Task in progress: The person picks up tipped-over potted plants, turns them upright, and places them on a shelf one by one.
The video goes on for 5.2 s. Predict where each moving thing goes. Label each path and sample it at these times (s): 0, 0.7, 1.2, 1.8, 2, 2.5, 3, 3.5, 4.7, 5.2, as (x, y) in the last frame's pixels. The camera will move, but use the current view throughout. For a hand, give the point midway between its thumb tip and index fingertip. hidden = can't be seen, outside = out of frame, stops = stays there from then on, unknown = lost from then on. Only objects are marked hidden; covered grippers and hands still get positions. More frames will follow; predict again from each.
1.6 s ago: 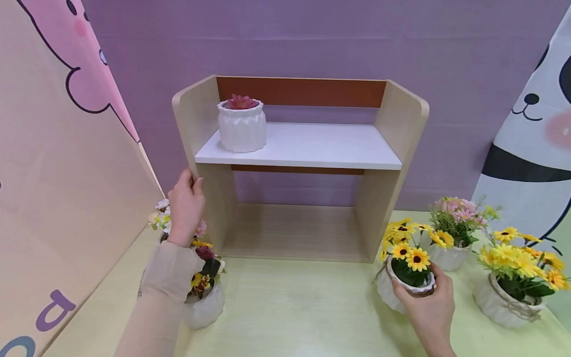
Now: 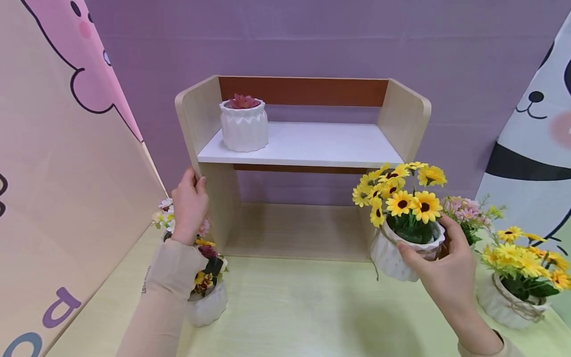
white pot of small sunflowers: (406, 230) (400, 197) (391, 178) (383, 157) (381, 148) (370, 131) (355, 124) (346, 118) (316, 110) (304, 109)
right hand: (403, 228) (399, 197) (390, 176) (381, 156) (380, 147) (368, 129) (354, 121) (343, 116) (312, 109) (299, 108)

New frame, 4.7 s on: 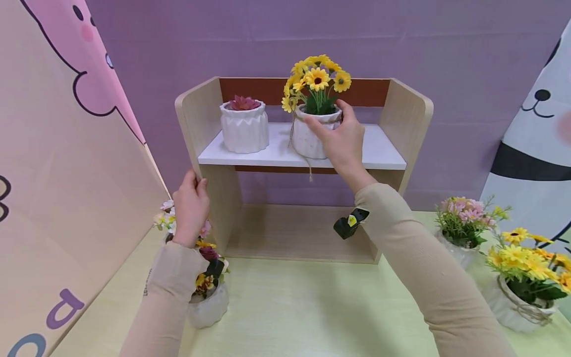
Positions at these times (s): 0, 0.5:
white pot of small sunflowers: (317, 111) (304, 109)
right hand: (312, 109) (300, 109)

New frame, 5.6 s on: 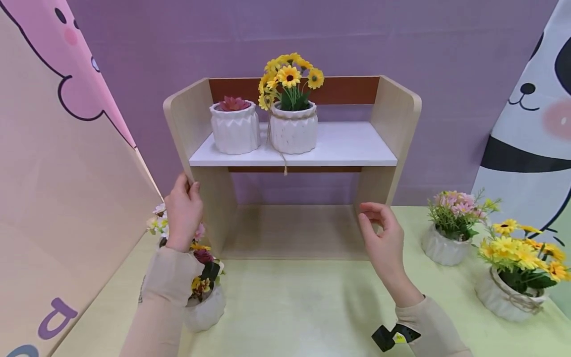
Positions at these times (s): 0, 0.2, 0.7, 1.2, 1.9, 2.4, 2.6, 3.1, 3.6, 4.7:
right hand: (352, 210) (359, 215) (375, 224) (388, 234) (413, 247) (428, 255) (438, 259) (464, 271) (487, 283) (511, 287)

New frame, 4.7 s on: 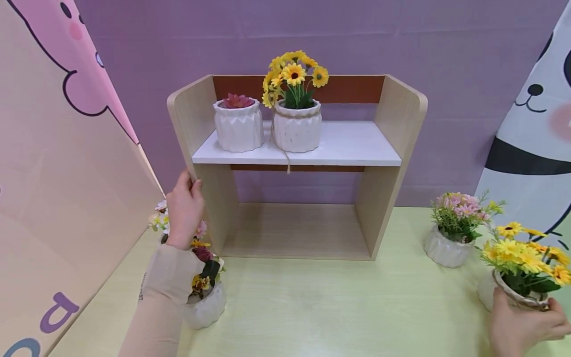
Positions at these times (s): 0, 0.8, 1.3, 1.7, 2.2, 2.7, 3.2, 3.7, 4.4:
white pot of yellow and orange daisies: (521, 278) (521, 276) (521, 277) (518, 278) (517, 260) (516, 233) (507, 204) (487, 176) (441, 145)
right hand: (513, 290) (511, 283) (512, 283) (512, 285) (510, 266) (511, 237) (505, 208) (482, 183) (431, 159)

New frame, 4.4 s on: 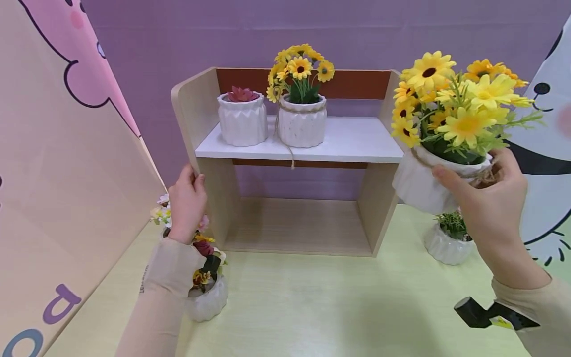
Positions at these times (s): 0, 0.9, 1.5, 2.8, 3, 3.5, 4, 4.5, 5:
white pot of yellow and orange daisies: (450, 142) (398, 121) (378, 113) (363, 102) stops
right hand: (438, 156) (394, 132) (373, 121) (361, 106) (361, 105) (361, 104) (366, 107) (374, 117) (385, 133)

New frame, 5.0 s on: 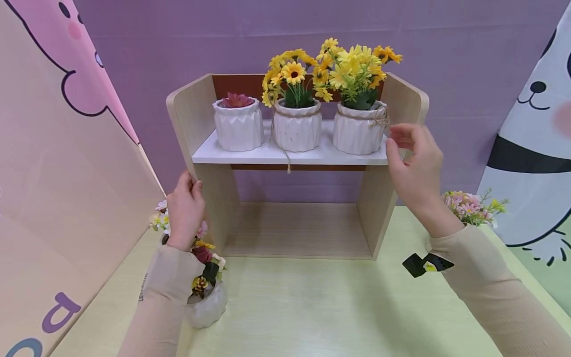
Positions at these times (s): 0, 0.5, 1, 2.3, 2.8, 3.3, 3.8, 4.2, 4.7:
right hand: (380, 135) (393, 161) (404, 180) (434, 221) (457, 229) (455, 230) (453, 231) (452, 232) (448, 231)

